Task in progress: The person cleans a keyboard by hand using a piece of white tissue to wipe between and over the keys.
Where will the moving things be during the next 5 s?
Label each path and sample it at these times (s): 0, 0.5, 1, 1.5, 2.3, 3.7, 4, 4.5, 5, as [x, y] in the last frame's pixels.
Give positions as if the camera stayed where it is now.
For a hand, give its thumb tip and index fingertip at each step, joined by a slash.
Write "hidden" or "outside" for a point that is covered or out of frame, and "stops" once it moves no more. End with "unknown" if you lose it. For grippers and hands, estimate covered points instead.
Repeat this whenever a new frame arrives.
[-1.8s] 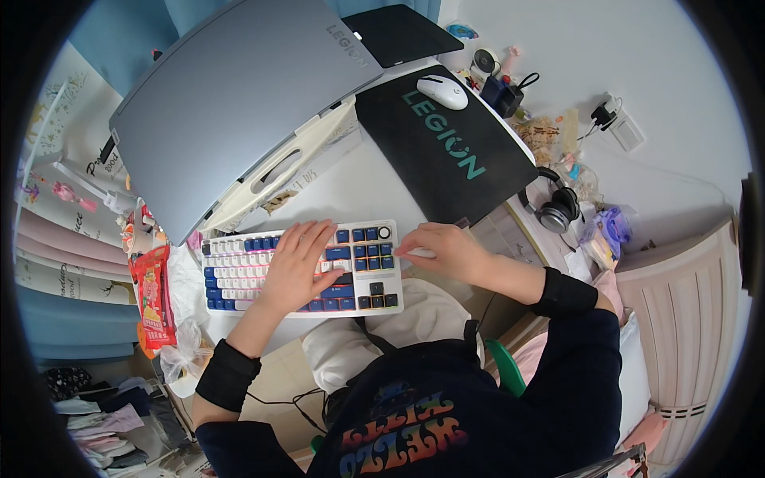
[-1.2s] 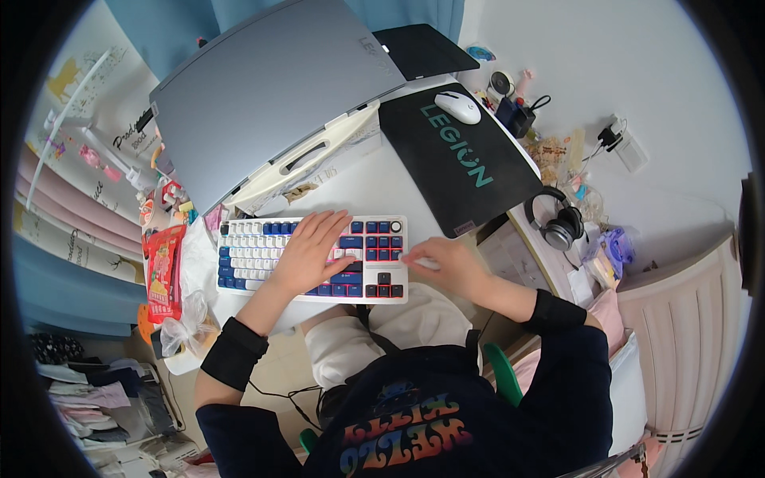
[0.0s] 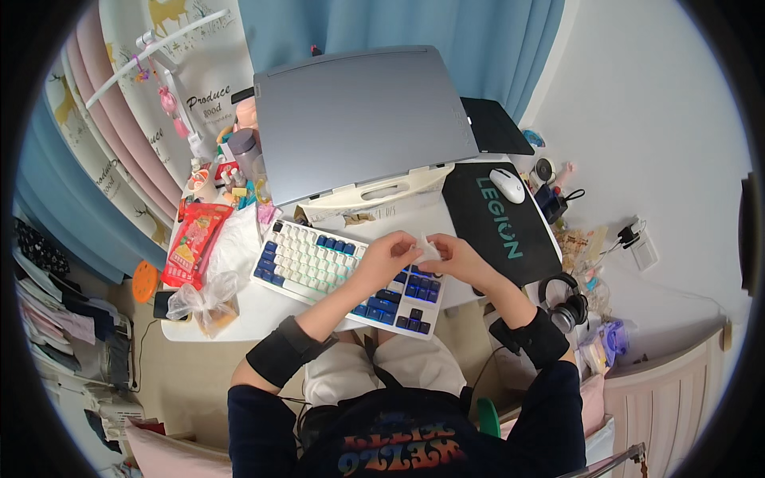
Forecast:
white and blue mechanical keyboard: [347, 277] [347, 277] [350, 278] [346, 278] [360, 277] [367, 271] [368, 272] [360, 289] [353, 292]
small piece of white tissue: [427, 249] [447, 262] [460, 281] [454, 284] [472, 262] [478, 253] [474, 248] [451, 226] [422, 221]
left hand: [420, 257]/[417, 246] [417, 316]/[420, 282] [399, 341]/[419, 318] [330, 300]/[313, 261] [275, 250]/[274, 256] [294, 301]/[280, 256] [297, 294]/[284, 260] [311, 309]/[290, 266] [395, 303]/[383, 249]
right hand: [420, 269]/[419, 243] [450, 263]/[442, 256] [468, 285]/[461, 275] [461, 286]/[452, 277] [464, 262]/[460, 262] [471, 252]/[471, 253] [468, 251]/[472, 252] [442, 231]/[448, 229] [410, 234]/[425, 223]

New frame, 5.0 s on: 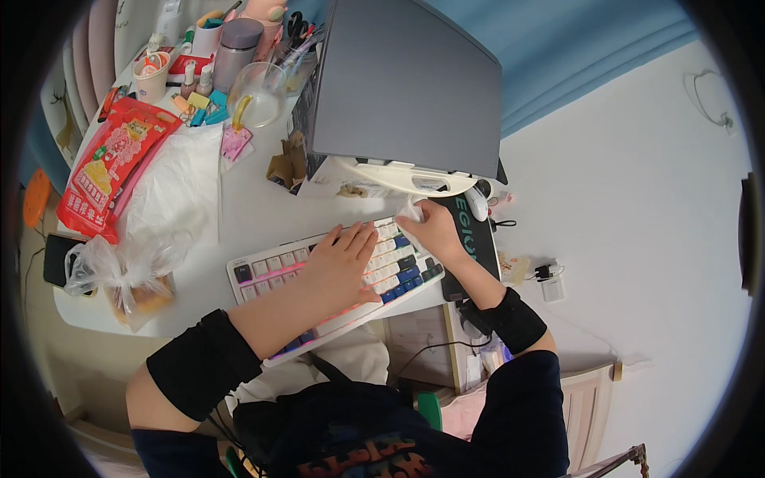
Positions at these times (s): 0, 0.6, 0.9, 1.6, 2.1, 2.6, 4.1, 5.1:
white and blue mechanical keyboard: [339, 282] [341, 283] [340, 284] [343, 282] hidden hidden [344, 283] [327, 291]
small piece of white tissue: [410, 214] [407, 215] [404, 212] [421, 204] [405, 207] [443, 207] [385, 211] [376, 224]
left hand: [374, 298]/[372, 235] [372, 300]/[360, 226] stops
right hand: [396, 224]/[409, 216] [404, 228]/[411, 220] [401, 225]/[410, 218] [411, 214]/[420, 212] [406, 216]/[413, 207] [432, 211]/[439, 210] [377, 229]/[385, 221] [373, 236]/[373, 221]

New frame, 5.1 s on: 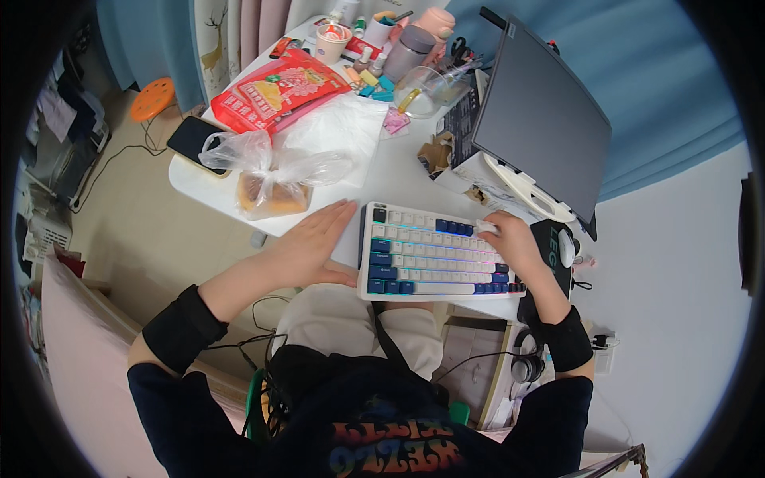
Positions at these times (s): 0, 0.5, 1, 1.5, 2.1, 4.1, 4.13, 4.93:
small piece of white tissue: [485, 227] [389, 206] [386, 210] [377, 211] [392, 211] [435, 229] [442, 230] [374, 226]
left hand: [351, 285]/[352, 204] [352, 288]/[355, 212] [359, 288]/[359, 214] [360, 288]/[359, 213] [360, 287]/[357, 211] [377, 266]/[373, 199] stops
right hand: [481, 236]/[483, 224] [382, 219]/[388, 205] [380, 223]/[388, 206] [382, 229]/[392, 218] [389, 220]/[404, 210] [442, 239]/[438, 223] [447, 240]/[443, 224] [376, 241]/[375, 226]

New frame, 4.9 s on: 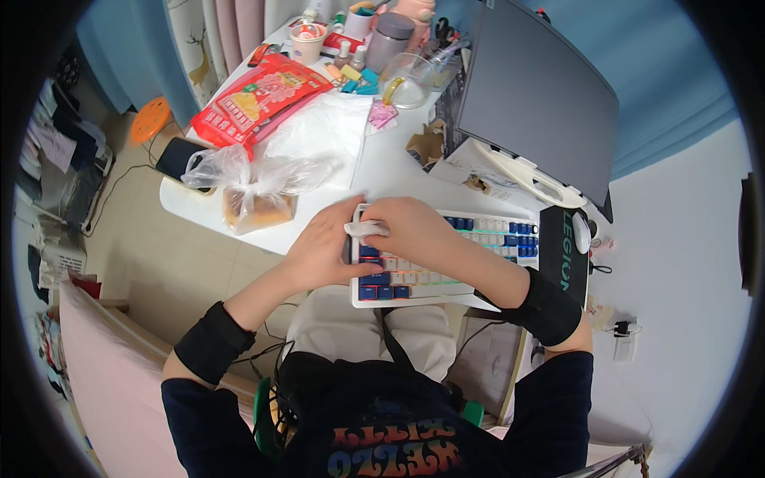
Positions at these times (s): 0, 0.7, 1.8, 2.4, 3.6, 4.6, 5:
small piece of white tissue: [365, 228] [372, 258] [380, 233] [396, 244] [482, 248] [480, 265] [479, 267]
left hand: [372, 271]/[364, 200] [373, 268]/[360, 195] [379, 267]/[363, 192] [380, 269]/[363, 195] [376, 283]/[392, 228] [431, 292]/[438, 255] [428, 275]/[436, 257]
right hand: [368, 244]/[367, 228] [386, 266]/[374, 255] [387, 244]/[388, 229] [413, 252]/[406, 235] [489, 257]/[483, 242] [494, 270]/[484, 254] [494, 270]/[485, 253]

